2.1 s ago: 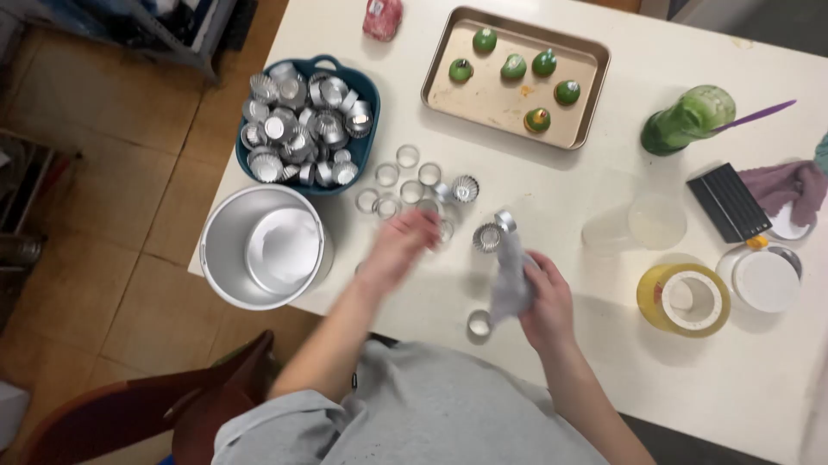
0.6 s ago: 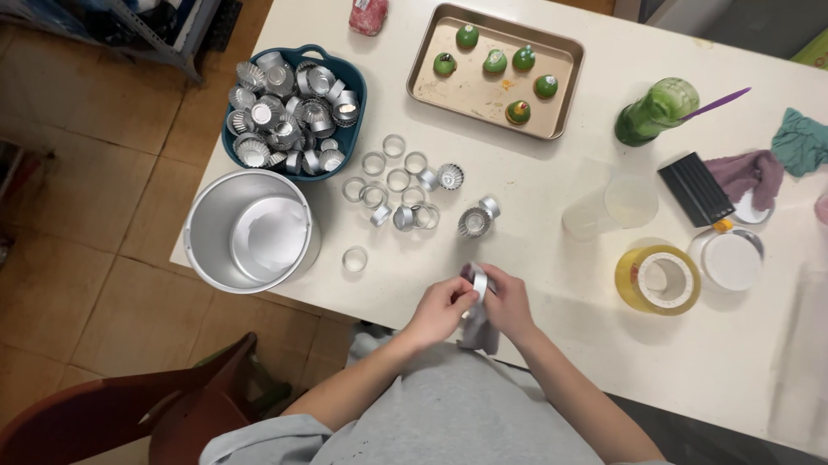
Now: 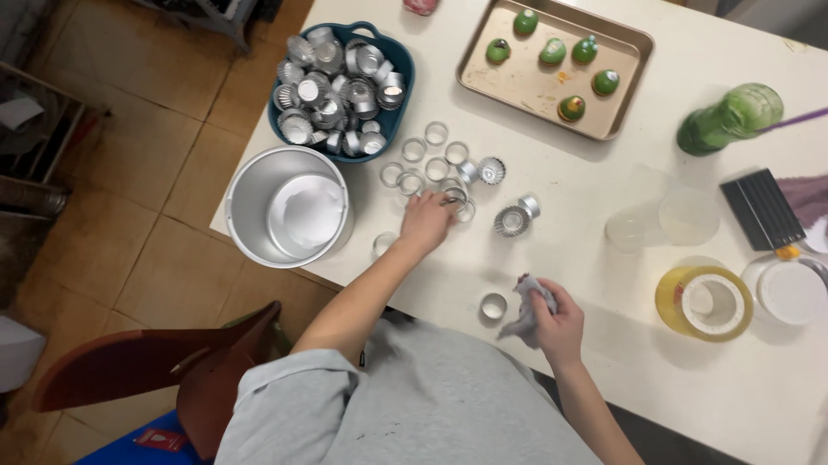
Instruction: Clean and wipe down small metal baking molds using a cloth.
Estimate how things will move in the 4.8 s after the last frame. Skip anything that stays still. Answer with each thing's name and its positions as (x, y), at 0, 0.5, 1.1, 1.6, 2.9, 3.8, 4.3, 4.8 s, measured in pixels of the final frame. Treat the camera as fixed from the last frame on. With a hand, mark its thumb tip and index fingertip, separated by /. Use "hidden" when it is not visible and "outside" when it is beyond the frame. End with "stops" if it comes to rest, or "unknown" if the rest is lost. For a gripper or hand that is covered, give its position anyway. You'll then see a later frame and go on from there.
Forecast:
gray and purple cloth: (528, 313) (522, 308) (490, 262) (499, 295) (527, 326) (522, 300) (559, 317) (559, 326)
small metal ring mold: hidden hidden (467, 224) (496, 284) (526, 313) (531, 291) (515, 271) (503, 256)
left hand: (457, 220)/(457, 211) (348, 134)/(337, 135) (457, 241)/(461, 242) (496, 284)/(496, 291) (521, 310)/(514, 320) (520, 284)/(522, 283) (503, 220)/(491, 220) (495, 250)/(479, 258)
right hand: (534, 294)/(536, 283) (524, 295)/(525, 285) (509, 274)/(517, 244) (505, 286)/(502, 265) (547, 290)/(537, 296) (550, 276)/(526, 257) (566, 304)/(567, 293) (566, 303)/(557, 306)

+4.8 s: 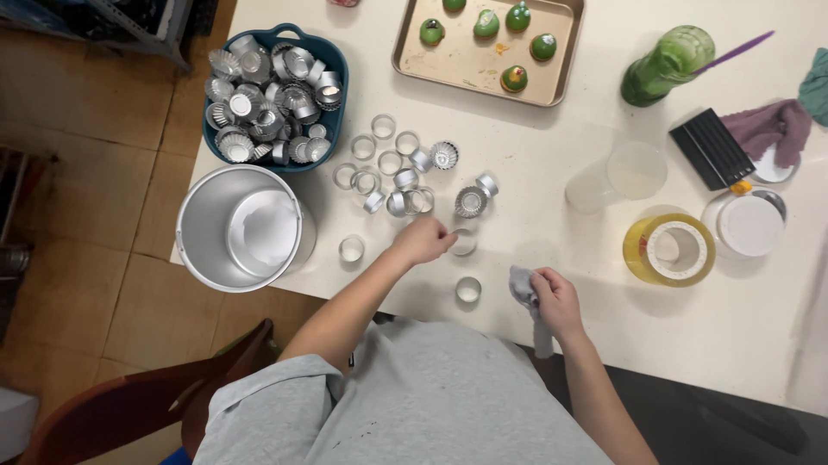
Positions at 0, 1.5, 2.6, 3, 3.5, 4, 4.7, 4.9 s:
gray and purple cloth: (530, 300) (530, 292) (484, 271) (478, 298) (475, 289) (504, 278) (472, 290) (465, 292)
small metal ring mold: (463, 242) (425, 210) stops
small metal ring mold: hidden hidden (482, 250) (472, 265) (473, 271) (453, 253) (497, 241) (497, 241)
left hand: (455, 237)/(441, 248) (319, 144)/(302, 145) (474, 265)/(477, 271) (465, 273)/(471, 282) (462, 296)/(461, 292) (440, 251)/(439, 253) (293, 150)/(295, 149) (303, 150)/(298, 152)
right hand: (533, 275)/(525, 280) (544, 268)/(529, 265) (484, 264)/(478, 258) (481, 270)/(473, 268) (475, 275)/(469, 272) (507, 267)/(503, 260) (477, 281)/(477, 275) (471, 282)/(471, 277)

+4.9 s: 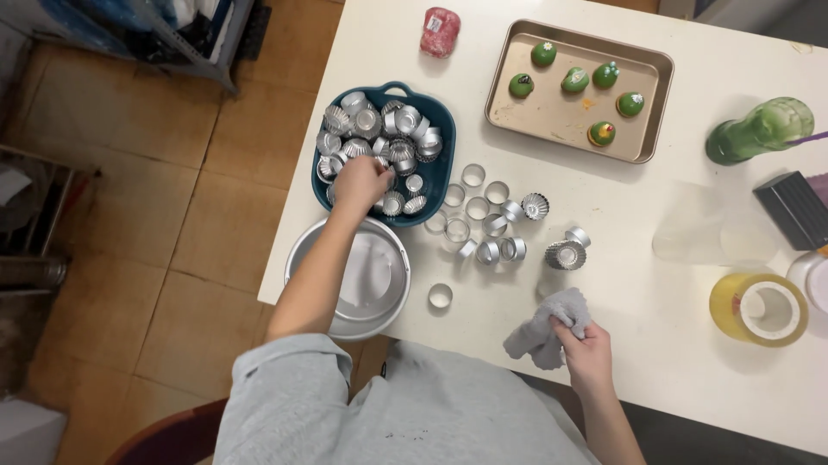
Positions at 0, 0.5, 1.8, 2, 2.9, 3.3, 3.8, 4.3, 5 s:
gray and purple cloth: (547, 328) (497, 275) (557, 344) (569, 293) (636, 348) (612, 326) (553, 317) (474, 281) (491, 277)
fluted metal tart mold: (383, 165) (485, 259) (548, 308) (550, 294) (559, 244) stops
fluted metal tart mold: hidden hidden hidden hidden hidden hidden (417, 182) (470, 275) (484, 266)
left hand: (390, 176)/(383, 177) (473, 253)/(481, 261) (566, 302)/(547, 284) (536, 300)/(532, 305) (552, 230)/(525, 240) (408, 195)/(393, 184) (413, 184)/(416, 187) (457, 269)/(464, 271) (501, 278)/(502, 254)
right hand: (554, 319)/(553, 313) (481, 268)/(486, 259) (561, 296)/(554, 296) (557, 307)/(554, 301) (675, 347)/(664, 337) (652, 320)/(637, 308) (600, 310)/(583, 298) (469, 259)/(467, 259) (477, 314)/(484, 282)

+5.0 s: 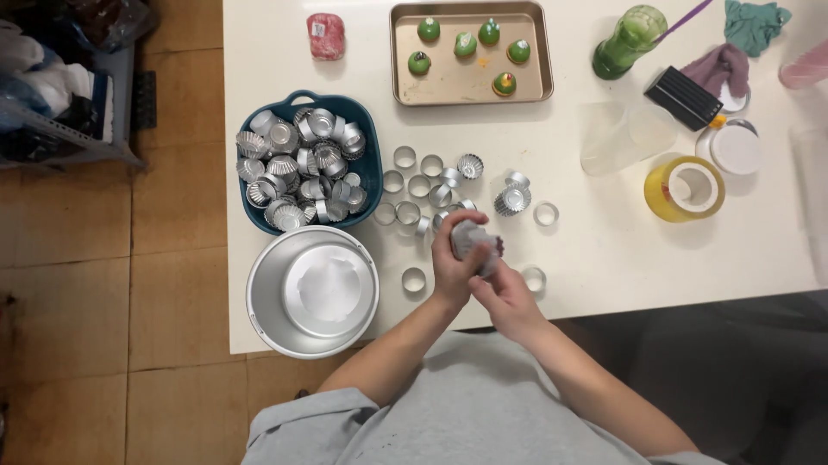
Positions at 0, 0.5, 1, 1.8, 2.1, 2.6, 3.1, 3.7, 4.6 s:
gray and purple cloth: (475, 245) (513, 254) (481, 267) (490, 249) (517, 252) (526, 270) (535, 274) (559, 300) (560, 290)
fluted metal tart mold: (463, 240) (467, 256) (467, 257) (490, 247) (498, 244) (481, 226) (522, 219) (512, 210) (498, 205)
small metal ring mold: (452, 177) (452, 177) (452, 177) (452, 177) (452, 177) (452, 177) (452, 177) (452, 177) (450, 197)
left hand: (485, 242)/(477, 220) (454, 237)/(479, 226) (471, 250)/(470, 244) (489, 273)/(496, 272) (512, 252)/(519, 257) (477, 224)/(465, 233) (409, 208)/(403, 215) (500, 231)/(499, 230) (454, 207)/(451, 172)
right hand: (475, 284)/(469, 254) (548, 244)/(526, 233) (478, 271)/(475, 265) (503, 276)/(497, 255) (511, 261)/(505, 244) (536, 252)/(524, 268) (552, 259)/(540, 263) (578, 293)/(566, 295) (581, 280)/(567, 283)

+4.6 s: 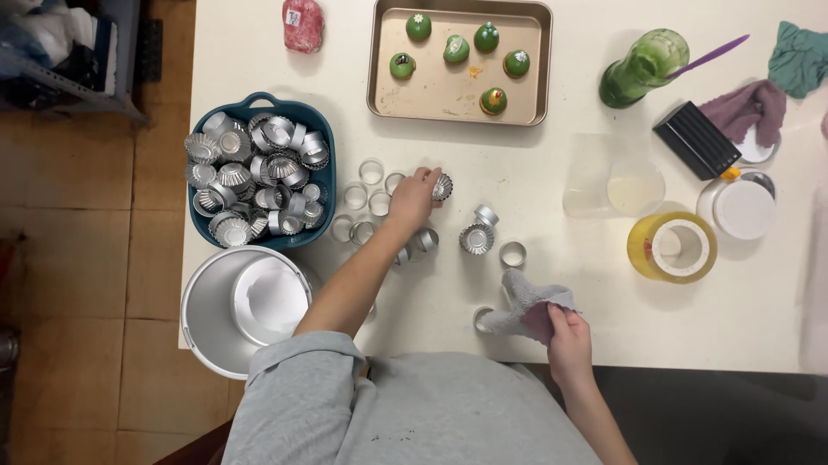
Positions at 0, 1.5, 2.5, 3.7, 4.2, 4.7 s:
gray and purple cloth: (530, 310) (421, 242) (436, 274) (420, 271) (408, 258) (414, 251)
small metal ring mold: hidden (434, 251) (411, 257) (406, 160) stops
small metal ring mold: hidden hidden hidden (385, 237) (398, 246) (411, 248)
left hand: (439, 206)/(439, 169) (421, 264)/(426, 262) (401, 252)/(399, 256) (383, 252)/(389, 246) (382, 247)/(396, 260) (405, 247)/(407, 262)
right hand: (554, 304)/(540, 304) (431, 248)/(424, 248) (437, 274)/(433, 264) (414, 260)/(420, 240) (412, 261)/(416, 230) (423, 248)/(411, 237)

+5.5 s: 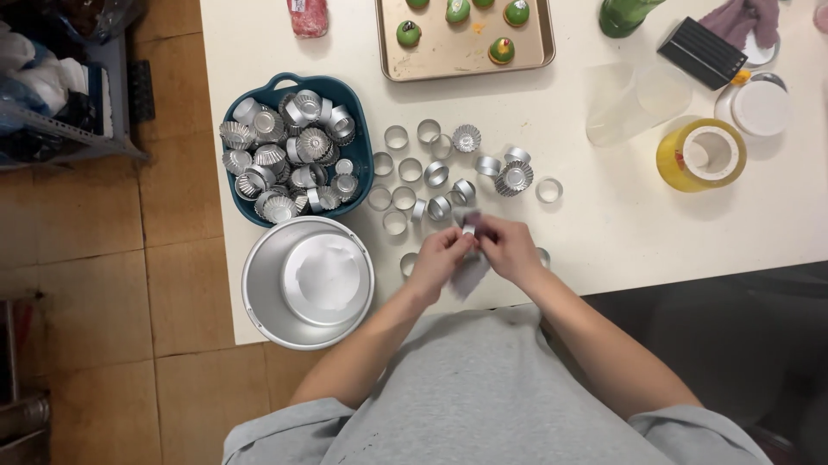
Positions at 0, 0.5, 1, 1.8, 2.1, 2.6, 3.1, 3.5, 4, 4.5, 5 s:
gray and purple cloth: (470, 258) (489, 251) (520, 262) (455, 215) (446, 214) (509, 203) (529, 228) (553, 213) (528, 231) (588, 237) (585, 251)
small metal ring mold: (468, 232) (457, 188) (474, 168) stops
fluted metal tart mold: hidden hidden hidden (449, 235) (431, 224) (491, 209) (512, 197) (548, 216) (499, 206) (507, 154) (506, 144)
left hand: (470, 237)/(473, 247) (445, 190)/(454, 195) (351, 147)/(342, 138) (441, 224)/(450, 224) (412, 199)/(429, 211) (474, 203)/(493, 191) (488, 196)/(498, 178) (543, 203)/(537, 185) (503, 204)/(512, 218) (501, 155)/(495, 167) (482, 122)/(462, 135)
right hand: (482, 235)/(473, 227) (503, 251)/(496, 240) (536, 257)/(528, 252) (463, 229)/(456, 219) (445, 244)/(444, 246) (507, 231)/(507, 234) (535, 222)/(526, 216) (555, 203)/(547, 197) (529, 231)/(524, 239) (613, 228)/(594, 226) (610, 231)/(591, 239)

